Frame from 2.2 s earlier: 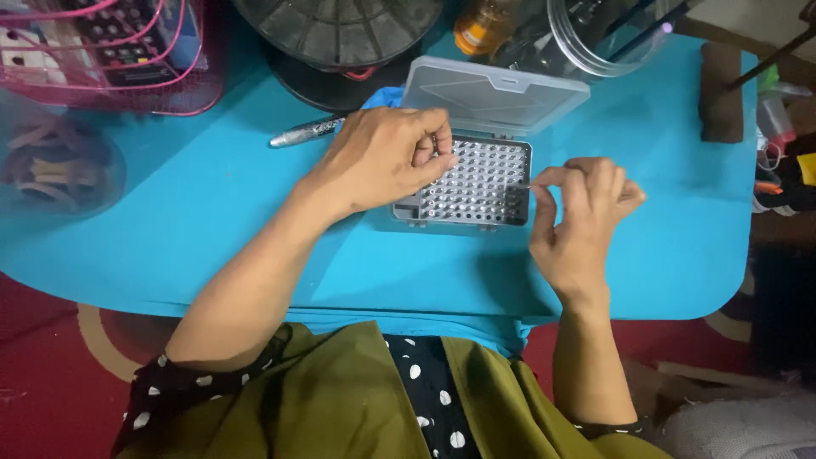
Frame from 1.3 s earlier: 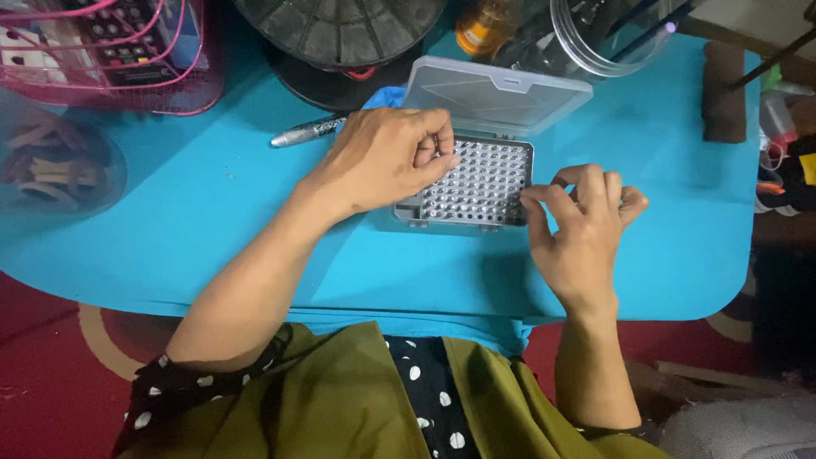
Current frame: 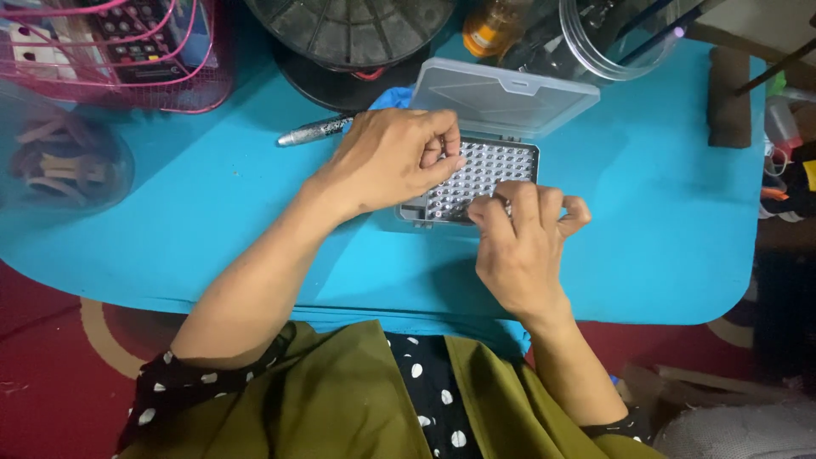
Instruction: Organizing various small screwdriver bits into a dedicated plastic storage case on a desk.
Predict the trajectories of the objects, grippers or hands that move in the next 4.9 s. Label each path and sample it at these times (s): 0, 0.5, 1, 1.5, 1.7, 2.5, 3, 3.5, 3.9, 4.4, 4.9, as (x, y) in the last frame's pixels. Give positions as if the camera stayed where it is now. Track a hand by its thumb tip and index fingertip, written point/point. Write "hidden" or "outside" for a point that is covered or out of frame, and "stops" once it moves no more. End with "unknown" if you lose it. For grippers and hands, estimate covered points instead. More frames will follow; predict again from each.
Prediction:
small silver screwdriver bit: (473, 213) (546, 189) (525, 201) (530, 171) (530, 169) (527, 169) hidden hidden hidden hidden hidden
small silver screwdriver bit: hidden hidden hidden hidden hidden hidden hidden (485, 220) (483, 218) (547, 173) (529, 155)
right hand: (486, 220)/(476, 214) (550, 203)/(549, 198) (530, 218)/(532, 202) (537, 182)/(540, 173) (532, 182)/(534, 171) (541, 173)/(532, 171) (548, 171)/(543, 164) (506, 219)/(497, 215) (495, 213)/(490, 215) (550, 185)/(545, 184) (537, 168)/(540, 163)

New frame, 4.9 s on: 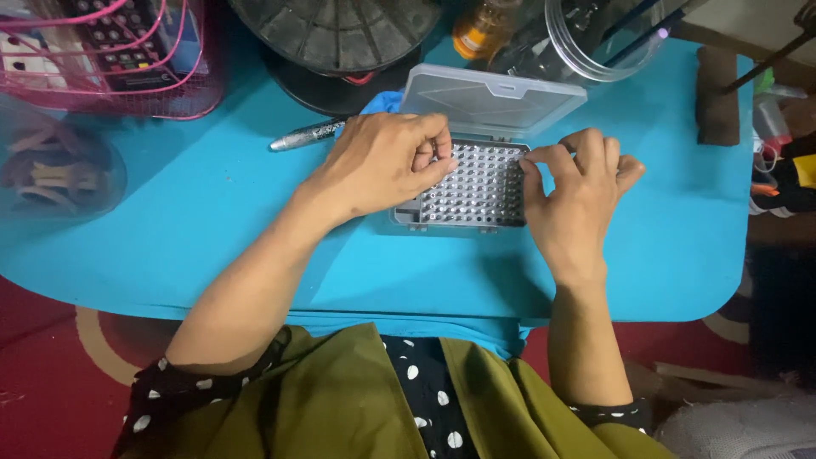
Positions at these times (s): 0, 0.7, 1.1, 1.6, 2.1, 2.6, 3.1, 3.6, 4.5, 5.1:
small silver screwdriver bit: hidden hidden (488, 225) (483, 225) (485, 219) (501, 203) (520, 179) hidden hidden hidden
right hand: (529, 170)/(533, 165) (532, 171)/(532, 163) (508, 225)/(502, 222) (500, 223)/(489, 226) (499, 219)/(489, 220) (523, 213)/(509, 212) (526, 191)/(526, 184) (533, 192)/(533, 179) (518, 230)/(498, 224) (505, 225)/(498, 224)

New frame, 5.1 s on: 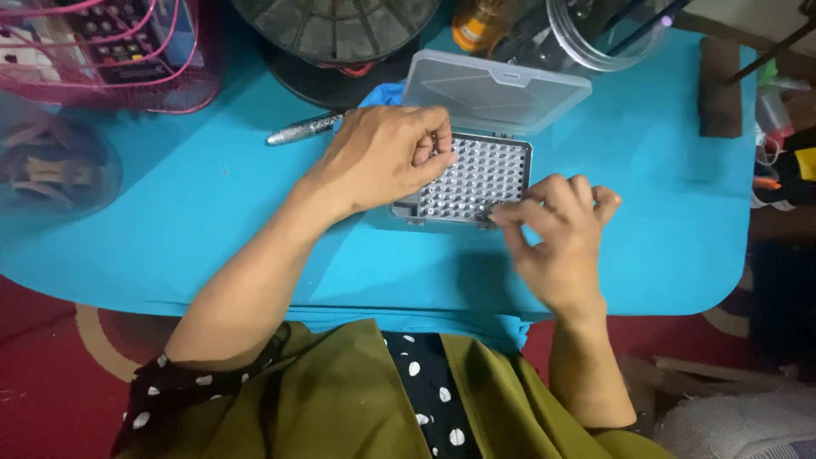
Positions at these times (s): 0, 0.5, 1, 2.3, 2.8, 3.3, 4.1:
small silver screwdriver bit: (490, 215) (520, 150) hidden hidden hidden hidden hidden
left hand: (449, 160)/(434, 146) (447, 162)/(433, 149) (449, 163)/(434, 149) (450, 161)/(435, 147) (450, 161)/(435, 147) (465, 161)/(451, 150) (463, 132)/(458, 126)
right hand: (507, 217)/(500, 216) (531, 160)/(530, 161) (537, 154)/(535, 154) (521, 219)/(508, 217) (533, 218)/(534, 199) (489, 244)/(496, 210) (511, 223)/(518, 214)

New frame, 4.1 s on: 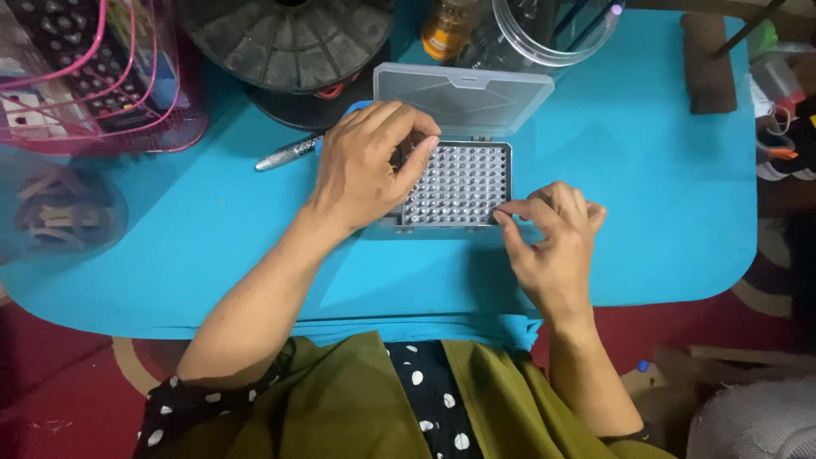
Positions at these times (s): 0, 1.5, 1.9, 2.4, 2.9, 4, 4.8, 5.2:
small silver screwdriver bit: (493, 210) (523, 143) (506, 146) hidden hidden hidden hidden hidden
right hand: (497, 222)/(503, 213) (533, 167)/(527, 153) (529, 180)/(506, 149) (531, 180)/(526, 149) (509, 189)/(512, 184) (518, 173)/(524, 166) (522, 175)/(518, 164) (516, 189)/(510, 176)

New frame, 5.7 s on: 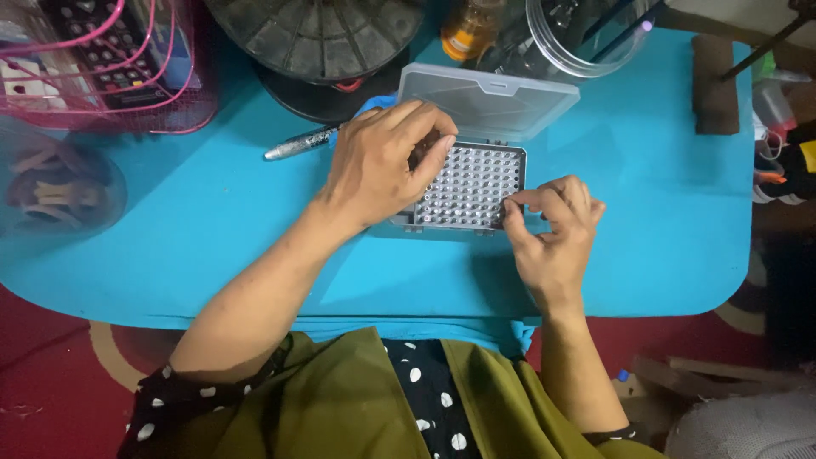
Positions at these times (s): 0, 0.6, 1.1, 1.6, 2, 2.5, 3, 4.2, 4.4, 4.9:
small silver screwdriver bit: (505, 201) (523, 172) hidden hidden hidden hidden hidden hidden hidden hidden
small silver screwdriver bit: hidden hidden hidden hidden (505, 193) (522, 180) (519, 177) hidden hidden hidden
small silver screwdriver bit: hidden hidden hidden hidden hidden hidden hidden (493, 225) (494, 222) (519, 194)
right hand: (505, 209)/(512, 206) (525, 180)/(532, 175) (526, 178)/(530, 168) (528, 197)/(522, 179) (505, 202)/(512, 197) (526, 186)/(530, 185) (522, 187)/(528, 178) (494, 234)/(505, 227) (494, 228)/(503, 225) (526, 199)/(533, 197)

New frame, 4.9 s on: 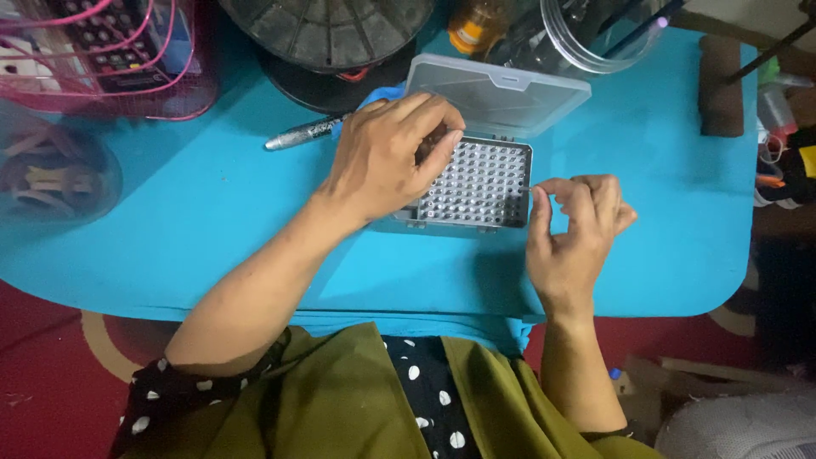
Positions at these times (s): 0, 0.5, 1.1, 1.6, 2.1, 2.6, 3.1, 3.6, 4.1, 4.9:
small silver screwdriver bit: hidden hidden hidden (499, 209) (514, 201) (525, 192) (523, 191) hidden hidden hidden
right hand: (533, 194)/(540, 192) (533, 189)/(538, 188) (537, 200)/(522, 184) (497, 219)/(508, 214) (512, 208)/(520, 208) (527, 196)/(534, 194) (537, 212)/(527, 193) (519, 217)/(526, 212) (501, 205)/(509, 202) (512, 201)/(519, 199)

